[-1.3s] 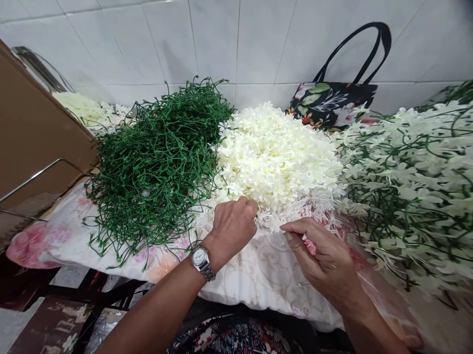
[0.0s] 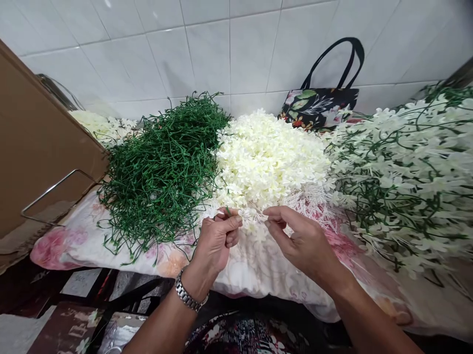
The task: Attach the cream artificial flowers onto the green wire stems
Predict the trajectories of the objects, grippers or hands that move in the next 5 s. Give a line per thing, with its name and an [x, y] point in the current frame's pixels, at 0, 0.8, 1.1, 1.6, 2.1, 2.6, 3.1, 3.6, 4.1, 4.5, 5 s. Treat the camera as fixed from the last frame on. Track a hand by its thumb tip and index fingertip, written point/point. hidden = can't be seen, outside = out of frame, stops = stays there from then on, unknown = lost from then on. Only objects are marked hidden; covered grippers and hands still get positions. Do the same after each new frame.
green wire stem with cream flower: [220, 213] [220, 246] [212, 241] [215, 252] [231, 272] [232, 274] [234, 270] [237, 273] [236, 271] [229, 274] [238, 276]
cream flower blossom: [247, 218] [249, 240] [245, 243] [251, 248] [256, 257] [251, 258] [248, 255] [245, 253] [241, 253] [248, 260] [248, 258]
left hand: [249, 219]/[232, 218] [245, 242]/[249, 242] [246, 241]/[241, 244] [241, 244]/[247, 246] [245, 260]/[257, 270] [243, 264]/[243, 282] [241, 262]/[239, 279] [241, 268]/[237, 278] [241, 264]/[238, 275] [240, 262]/[237, 282] [243, 267]/[238, 281]
right hand: [272, 221]/[263, 218] [260, 243]/[251, 240] [252, 245]/[250, 238] [259, 248]/[256, 253] [265, 256]/[264, 264] [261, 255]/[258, 263] [257, 253]/[255, 262] [254, 251]/[251, 259] [250, 253]/[245, 260] [263, 265]/[253, 261] [256, 258]/[250, 266]

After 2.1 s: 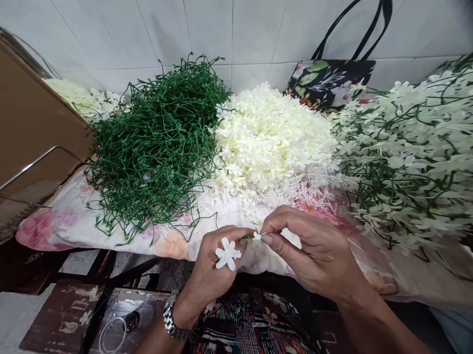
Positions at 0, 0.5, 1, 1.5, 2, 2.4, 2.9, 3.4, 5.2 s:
green wire stem with cream flower: [230, 251] [231, 253] [233, 250] [236, 252] [235, 250] [228, 253] [236, 255] [216, 250] hidden
cream flower blossom: [257, 236] [251, 237] [247, 235] [244, 233] [240, 233] [247, 239] [247, 238] [241, 231] hidden
left hand: [245, 239]/[257, 248] [242, 244]/[242, 261] [240, 242]/[238, 257] [239, 248]/[236, 256] [239, 244]/[237, 254] [239, 242]/[236, 261] [241, 246]/[236, 259] [234, 233]/[236, 254] [252, 222]/[260, 227]
right hand: [267, 235]/[266, 242] [262, 234]/[259, 242] [257, 233]/[255, 241] [254, 231]/[250, 239] [250, 232]/[245, 240] [263, 244]/[253, 241] [256, 237]/[249, 245] [290, 231]/[282, 225] [313, 224]/[307, 225]

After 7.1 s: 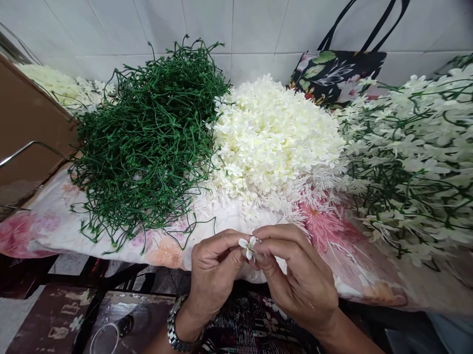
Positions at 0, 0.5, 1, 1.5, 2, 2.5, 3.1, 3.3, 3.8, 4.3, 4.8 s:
cream flower blossom: [249, 247] [252, 249] [254, 239] [275, 220] [278, 221] [276, 223] [277, 222] [279, 221] [280, 227] [257, 257] [250, 250]
green wire stem: [205, 221] [205, 221] [205, 221] [205, 221] [205, 221] [205, 221] [205, 221] [218, 243] [228, 246] [244, 255] [241, 249]
left hand: [251, 247]/[259, 243] [248, 247]/[261, 258] [247, 240]/[257, 251] [213, 193]/[225, 198] [222, 198]/[233, 199] [198, 228]/[212, 234] [203, 236]/[219, 238] [206, 249]/[221, 258] [221, 243]/[235, 255] [246, 256]/[250, 265] [243, 251]/[247, 262]
right hand: [261, 251]/[253, 251] [262, 255]/[251, 242] [261, 243]/[256, 240] [282, 220]/[281, 224] [287, 224]/[285, 225] [281, 224]/[280, 228] [283, 224]/[282, 229] [283, 224]/[284, 230] [282, 230]/[282, 234] [264, 256]/[262, 263] [257, 250]/[256, 258]

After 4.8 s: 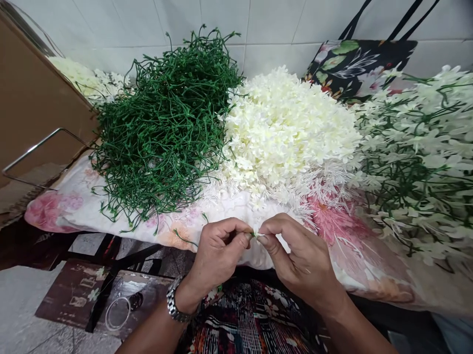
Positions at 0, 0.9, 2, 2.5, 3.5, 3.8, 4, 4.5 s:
cream flower blossom: [257, 234] [245, 225] [247, 229] [240, 212] [145, 144] [171, 152] [182, 153] [128, 188]
green wire stem: [248, 234] [222, 230] [234, 232] [224, 246] [162, 197] [181, 204] [199, 207] [139, 262]
green wire stem: hidden hidden hidden hidden [227, 213] [227, 215] [243, 237] [234, 215]
left hand: [250, 235]/[253, 245] [242, 230]/[242, 244] [245, 232]/[247, 246] [241, 208]/[236, 208] [162, 151]/[148, 162] [184, 159]/[169, 167] [192, 160]/[179, 169] [141, 189]/[132, 206]
right hand: [264, 235]/[262, 241] [253, 228]/[249, 235] [254, 231]/[250, 238] [273, 226]/[264, 223] [235, 219]/[237, 218] [215, 230]/[211, 221] [225, 218]/[220, 218] [215, 304]/[196, 288]

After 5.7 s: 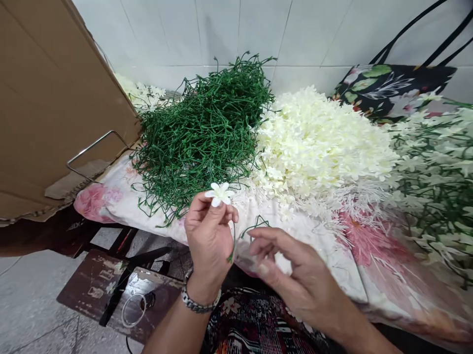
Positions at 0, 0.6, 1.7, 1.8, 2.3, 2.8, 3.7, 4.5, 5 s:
cream flower blossom: [220, 194] [242, 234] [276, 207] [284, 202] [279, 200] [274, 197] [278, 220] [271, 225] [261, 233]
green wire stem: [234, 237] [275, 256] [282, 238] [281, 237] [281, 231] [282, 237] [275, 230] [290, 232] [282, 235]
cream flower blossom: hidden hidden hidden hidden hidden [293, 210] [310, 231] [304, 239] [299, 240]
left hand: [227, 199]/[215, 203] [268, 242]/[265, 241] [286, 213]/[292, 213] [286, 209]/[296, 211] [276, 212]/[288, 216] [293, 210]/[290, 212] [315, 237]/[303, 238] [313, 238]/[300, 243] [290, 237]/[291, 241]
right hand: [258, 259]/[251, 236] [296, 274]/[284, 273] [356, 249]/[342, 258] [359, 250]/[343, 259] [360, 249]/[345, 256] [368, 244]/[362, 248] [320, 236]/[316, 236] [310, 247]/[306, 247] [303, 248]/[297, 239]

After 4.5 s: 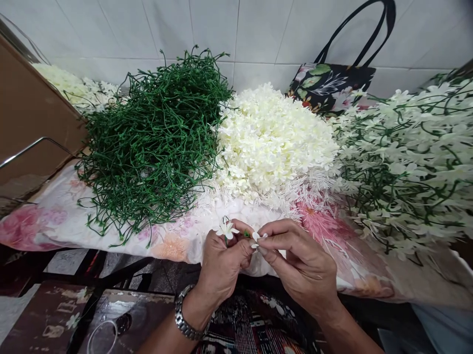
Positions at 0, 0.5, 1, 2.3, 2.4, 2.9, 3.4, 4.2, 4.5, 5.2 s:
cream flower blossom: [227, 230] [220, 239] [218, 250] [235, 242] [231, 242] [230, 248] [237, 247] [224, 247] [230, 244] [221, 238]
green wire stem: [245, 234] [239, 238] [243, 242] [241, 240] [241, 239] [239, 242] [240, 244] [240, 247] [242, 244] [237, 243]
cream flower blossom: [256, 240] [253, 241] [255, 239] [244, 237] [241, 235] [248, 243] [247, 241] [251, 249] [249, 244] [259, 246]
left hand: [263, 237]/[254, 243] [247, 238]/[247, 243] [243, 242]/[255, 251] [232, 245]/[229, 259] [232, 244]/[229, 257] [237, 245]/[236, 261] [234, 251]/[232, 262] [241, 244]/[247, 259] [242, 241]/[244, 260] [250, 239]/[255, 252]
right hand: [264, 246]/[258, 248] [257, 248]/[250, 241] [264, 245]/[261, 248] [249, 240]/[245, 249] [249, 242]/[243, 245] [259, 246]/[251, 244] [254, 242]/[249, 249] [257, 246]/[252, 251] [258, 243]/[252, 249] [275, 250]/[266, 244]

